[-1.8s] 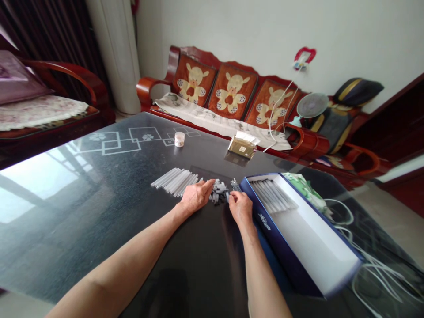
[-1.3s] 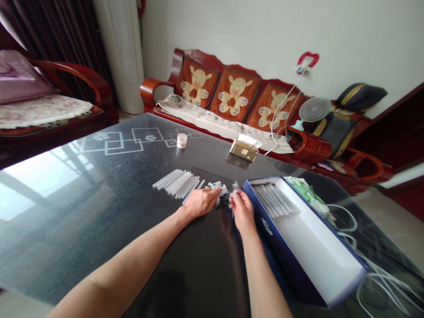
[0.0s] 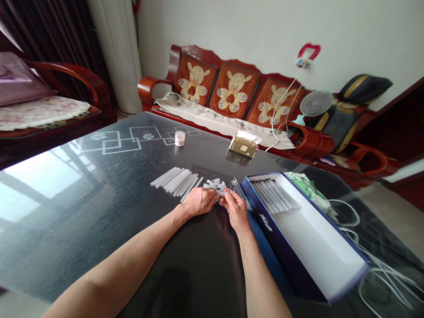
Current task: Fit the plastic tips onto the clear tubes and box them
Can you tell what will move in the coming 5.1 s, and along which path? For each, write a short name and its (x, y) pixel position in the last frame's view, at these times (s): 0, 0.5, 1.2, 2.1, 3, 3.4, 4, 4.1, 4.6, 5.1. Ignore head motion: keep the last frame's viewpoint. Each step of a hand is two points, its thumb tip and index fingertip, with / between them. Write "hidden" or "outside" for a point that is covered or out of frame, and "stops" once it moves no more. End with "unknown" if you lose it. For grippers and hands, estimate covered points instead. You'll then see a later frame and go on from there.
clear plastic pen tube: (212, 194) (212, 195) (215, 191) (272, 193) hidden hidden hidden hidden hidden hidden
clear plastic pen tube: (198, 184) (198, 184) (198, 184) (198, 184) (198, 185) (202, 181) (194, 184) (197, 185) (200, 188) (207, 186)
thin pen refill: hidden hidden hidden (230, 203) (232, 199) (232, 195) (237, 193) (237, 190) (238, 188) (237, 192)
left hand: (218, 196)/(212, 200) (218, 196)/(212, 199) (214, 192)/(214, 188) (191, 173)/(192, 174) (195, 185)/(193, 187) (198, 179)/(204, 177) (203, 182)/(202, 178) (203, 181)/(202, 178) (208, 188)/(212, 180) (207, 193)/(216, 184)
right hand: (225, 193)/(224, 189) (224, 192)/(223, 190) (223, 197)/(218, 193) (274, 195)/(275, 195) (239, 197)/(235, 193) (234, 200)/(232, 195) (240, 199)/(239, 200) (241, 197)/(240, 195) (240, 195)/(238, 189) (250, 193)/(244, 192)

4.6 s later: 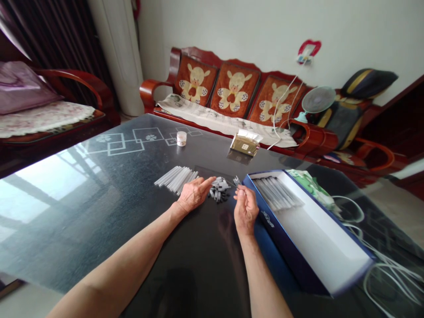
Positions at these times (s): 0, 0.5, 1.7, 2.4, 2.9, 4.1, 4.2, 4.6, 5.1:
clear plastic pen tube: (202, 185) (209, 184) (203, 193) (207, 186) (204, 192) stops
small black plastic tip: hidden hidden hidden (219, 199) (225, 192) (221, 194) stops
left hand: (210, 186)/(214, 178) (210, 191)/(218, 182) (217, 195)/(222, 190) (211, 190)/(217, 184) (215, 194)/(218, 190) (218, 195)/(217, 193) stops
right hand: (242, 192)/(239, 186) (252, 190)/(246, 189) (225, 194)/(222, 191) (221, 201)/(219, 200) (228, 192)/(228, 189) (222, 194)/(220, 194) stops

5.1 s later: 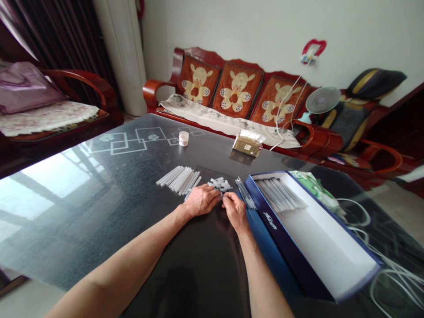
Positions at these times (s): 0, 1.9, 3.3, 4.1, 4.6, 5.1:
clear plastic pen tube: (206, 194) (209, 180) (211, 193) (214, 195) (215, 196) (217, 196)
translucent plastic pen cap: hidden hidden (236, 194) (226, 193) (225, 195) (226, 197)
left hand: (219, 199)/(219, 196) (213, 182)/(213, 184) (216, 197)/(222, 190) (216, 198)/(223, 193) (218, 198)/(213, 202) (218, 198)/(214, 199)
right hand: (224, 196)/(223, 197) (228, 194)/(222, 197) (235, 197)/(239, 191) (229, 194)/(228, 191) (225, 196)/(224, 193) (224, 196)/(223, 196)

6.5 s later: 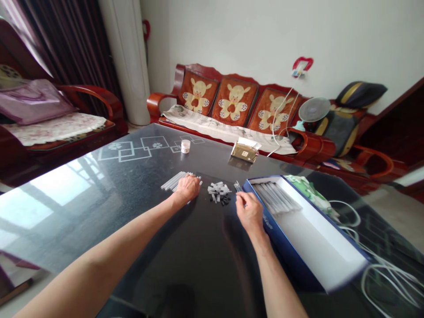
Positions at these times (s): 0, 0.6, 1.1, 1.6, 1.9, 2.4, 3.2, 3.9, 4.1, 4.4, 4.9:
clear plastic pen tube: (198, 184) (204, 184) (204, 196) (204, 197) (205, 196) (205, 196) (206, 198) (207, 198) (206, 198) (205, 198) (203, 193)
left hand: (199, 184)/(197, 187) (202, 185)/(200, 185) (216, 198)/(217, 195) (219, 197)/(219, 195) (221, 199)/(220, 196) (220, 200)/(218, 199) (219, 201)/(221, 197) (221, 201)/(222, 199) (221, 200)/(221, 199) (220, 200)/(219, 199) (213, 191)/(217, 183)
right hand: (240, 197)/(236, 194) (234, 204)/(230, 199) (241, 202)/(236, 197) (242, 205)/(238, 202) (241, 198)/(240, 192) (239, 197)/(239, 192) (231, 197)/(232, 194) (226, 199)/(225, 196) (226, 198)/(224, 195) (242, 195)/(243, 195) (229, 196)/(228, 193)

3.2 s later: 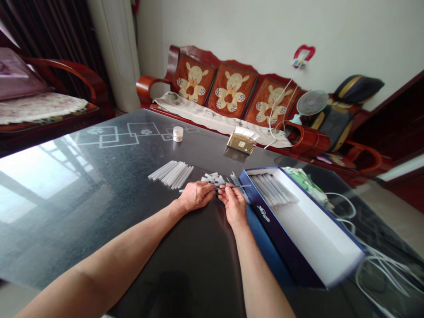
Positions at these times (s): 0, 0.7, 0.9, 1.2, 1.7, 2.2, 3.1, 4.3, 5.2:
thin pen refill: (235, 186) (232, 188) (229, 187) (226, 190) hidden hidden hidden hidden hidden
left hand: (213, 192)/(215, 188) (215, 192)/(216, 190) (215, 191)/(215, 190) (214, 191)/(213, 191) (207, 181)/(212, 173) (205, 180)/(209, 173) (214, 188)/(216, 184) (214, 189)/(215, 187) (215, 190)/(216, 188)
right hand: (226, 188)/(227, 185) (221, 190)/(220, 187) (221, 189)/(219, 186) (238, 186)/(239, 186) (224, 187)/(223, 184) (224, 195)/(218, 186) (224, 191)/(223, 186) (218, 189)/(217, 185) (220, 188)/(217, 188)

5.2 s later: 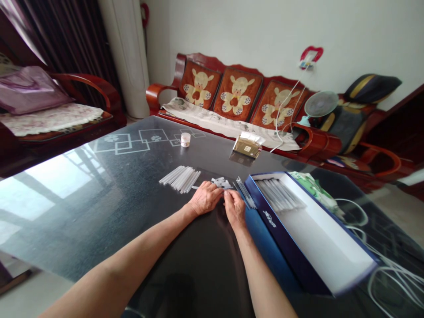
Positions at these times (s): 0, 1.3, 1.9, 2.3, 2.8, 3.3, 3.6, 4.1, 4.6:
clear plastic pen tube: (209, 189) (208, 189) (208, 188) (209, 189) (209, 189) (211, 182) (209, 178) (205, 181) (209, 186)
left hand: (221, 195)/(222, 192) (221, 195)/(222, 192) (221, 196)/(223, 192) (222, 196)/(223, 192) (222, 196)/(223, 193) (210, 179)/(210, 178) (213, 179)/(208, 172) (206, 181)/(205, 167) (214, 184)/(216, 178)
right hand: (226, 193)/(223, 192) (227, 192)/(224, 191) (227, 193)/(223, 192) (227, 192)/(223, 192) (226, 192)/(222, 193) (233, 190)/(230, 189) (221, 196)/(220, 194) (222, 199)/(218, 191) (219, 199)/(220, 194)

